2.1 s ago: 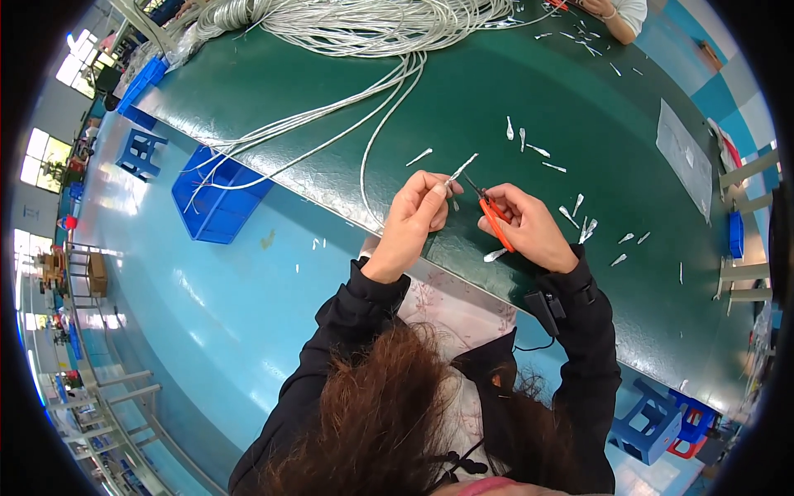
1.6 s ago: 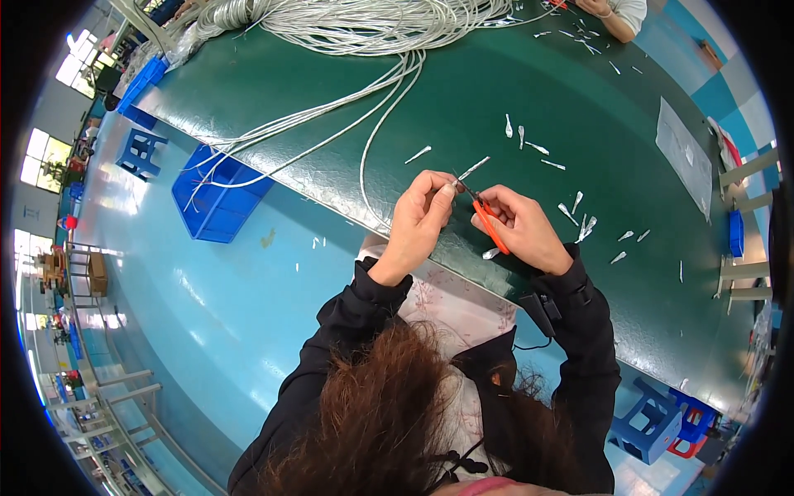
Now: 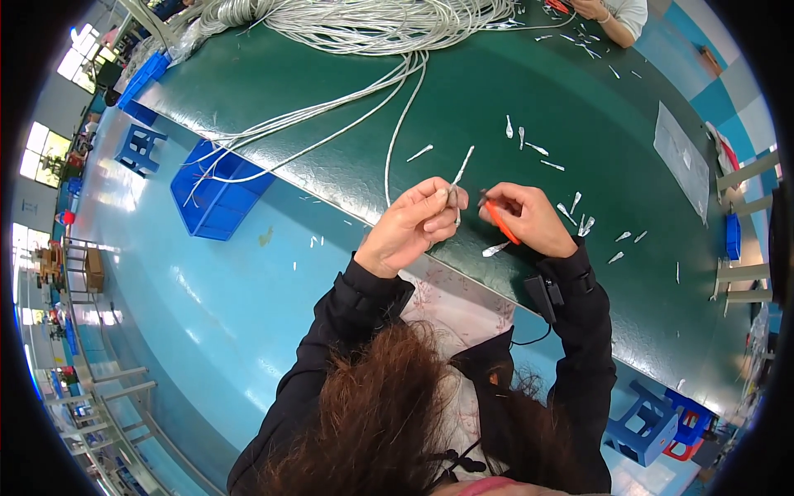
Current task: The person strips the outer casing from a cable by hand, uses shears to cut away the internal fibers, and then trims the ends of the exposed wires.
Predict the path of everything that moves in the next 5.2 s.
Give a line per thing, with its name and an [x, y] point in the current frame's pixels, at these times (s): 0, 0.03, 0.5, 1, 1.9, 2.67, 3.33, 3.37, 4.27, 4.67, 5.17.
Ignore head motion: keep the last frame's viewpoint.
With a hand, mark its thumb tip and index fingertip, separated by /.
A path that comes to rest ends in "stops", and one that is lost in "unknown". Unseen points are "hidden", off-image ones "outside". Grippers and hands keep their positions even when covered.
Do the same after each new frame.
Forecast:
orange-handled shears: [496, 216] [498, 212] [488, 179] stops
white cable: [388, 161] [390, 161] [381, 157] [381, 159] [385, 164] [390, 164] [402, 162] [402, 162] [381, 157] [382, 159] [371, 170]
left hand: [445, 190]/[451, 200] [445, 190]/[450, 200] [470, 204]/[473, 207] [472, 211]/[474, 213] [462, 206]/[466, 218] [462, 206]/[460, 196] [450, 216]/[454, 186] [450, 216]/[453, 186] [432, 213]/[416, 190] [417, 203]/[400, 183] [412, 206]/[403, 176]
right hand: [485, 215]/[487, 203] [487, 213]/[488, 202] [490, 197]/[486, 182] [489, 204]/[484, 194] [501, 219]/[497, 209] [485, 203]/[471, 205] [472, 223]/[460, 240] [471, 223]/[460, 240] [447, 229]/[448, 220] [447, 230]/[447, 224] [448, 217]/[441, 223]

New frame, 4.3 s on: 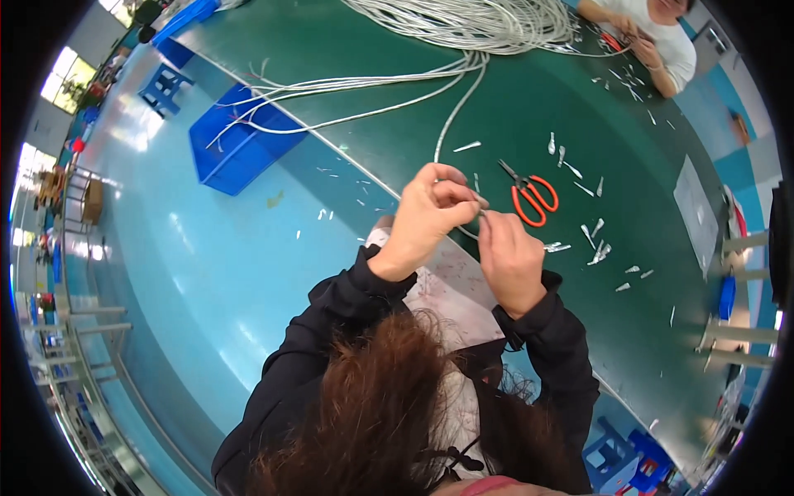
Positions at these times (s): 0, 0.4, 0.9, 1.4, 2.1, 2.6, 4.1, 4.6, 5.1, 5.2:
white cable: [440, 141] [442, 143] [428, 150] [436, 149] [431, 147] [425, 147] [419, 159] [418, 149] [393, 156] [400, 128]
left hand: [478, 207]/[466, 181] [467, 193]/[452, 170] [463, 195]/[457, 165] [455, 205]/[451, 171] [451, 201]/[446, 175] [450, 208]/[446, 180] [361, 165]/[355, 151] [419, 209]/[418, 181] [307, 166]/[308, 158] [289, 158]/[291, 152]
right hand: [486, 225]/[489, 216] [488, 226]/[490, 220] [491, 213]/[483, 218] [476, 212]/[465, 221] [473, 207]/[462, 219] [470, 212]/[463, 220] [444, 226]/[444, 226] [443, 230]/[437, 232] [474, 97]/[465, 97] [468, 6]/[459, 11]

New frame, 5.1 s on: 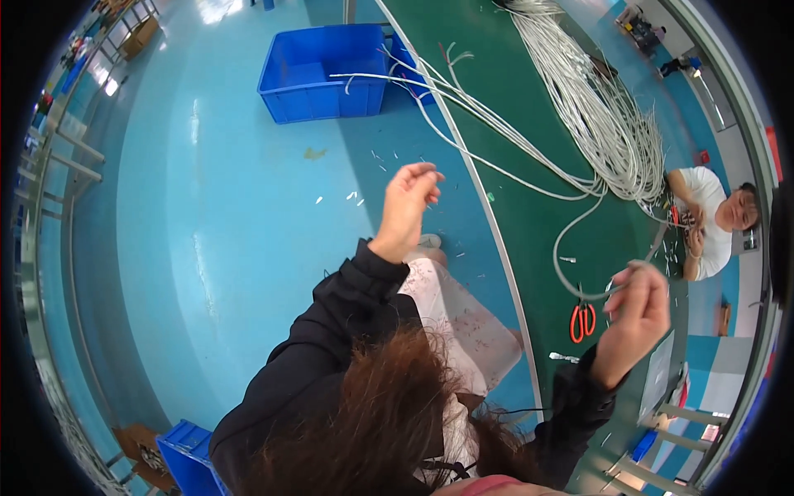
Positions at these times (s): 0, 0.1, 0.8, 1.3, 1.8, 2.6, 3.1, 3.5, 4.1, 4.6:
white cable: [556, 252] [570, 233] hidden hidden hidden hidden hidden hidden hidden hidden
white cable: hidden hidden [462, 149] [561, 239] [581, 266] [570, 245] [554, 233] [540, 230] [531, 228] [525, 228]
left hand: [435, 176]/[436, 168] [412, 150]/[413, 145] [420, 78]/[427, 74] [582, 316]/[589, 312] [597, 349]/[598, 345] [591, 335]/[581, 345] [580, 315]/[577, 321] [573, 303]/[572, 307] [572, 287]/[573, 292] [570, 294]/[571, 296]
right hand: [643, 269]/[634, 260] [681, 217]/[670, 206] [567, 228]/[558, 229] [626, 343]/[635, 326] [613, 355]/[610, 351] [601, 343]/[599, 337] [578, 326]/[586, 320] [575, 322]/[582, 316] [577, 326]/[584, 306] [570, 331]/[578, 312]

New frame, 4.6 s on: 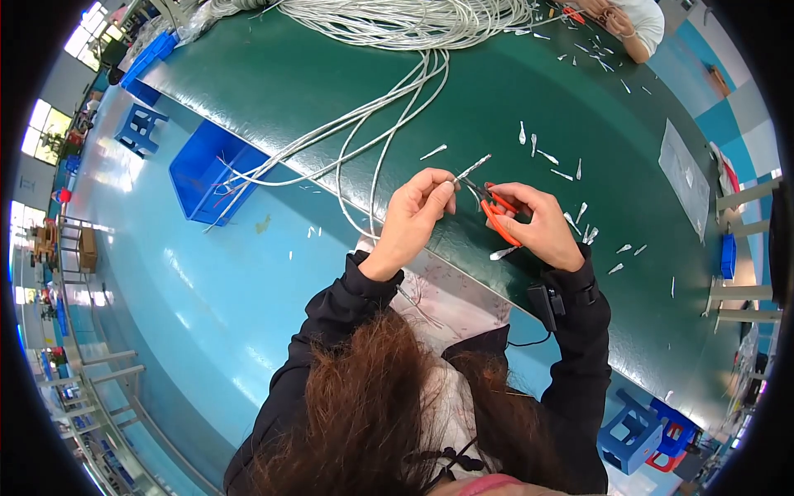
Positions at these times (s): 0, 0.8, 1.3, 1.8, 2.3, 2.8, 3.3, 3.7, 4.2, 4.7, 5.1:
orange-handled shears: [489, 207] [496, 209] [493, 208] [489, 179] stops
right hand: [497, 218]/[493, 192] [500, 216]/[497, 191] [497, 217]/[490, 194] [498, 194]/[496, 180] [496, 208]/[491, 201] [495, 227]/[486, 218] [508, 227]/[502, 220] [504, 182]/[500, 172] [471, 197]/[458, 201] [457, 214]/[445, 222] [451, 218]/[449, 217]

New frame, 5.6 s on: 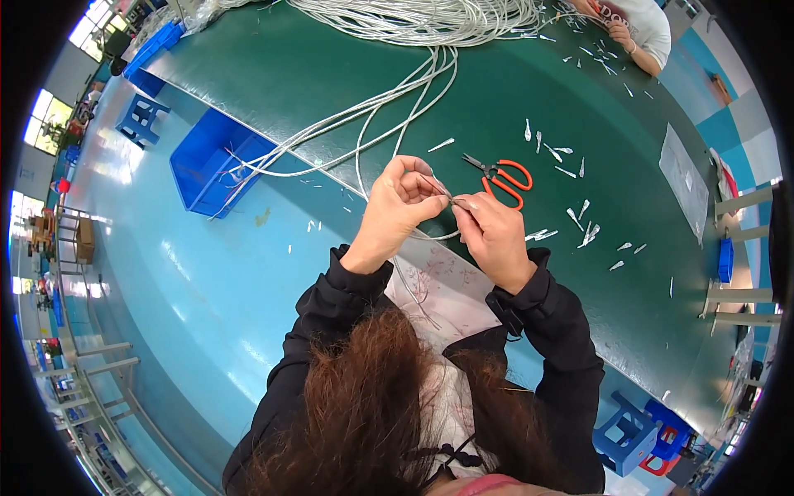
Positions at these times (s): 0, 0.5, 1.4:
white cable: [357, 165] [360, 163] [404, 147]
left hand: [445, 199]/[431, 172] [438, 179]/[416, 161] [345, 218]/[344, 212]
right hand: [460, 212]/[459, 203] [458, 216]/[457, 204] [510, 189]/[515, 178]

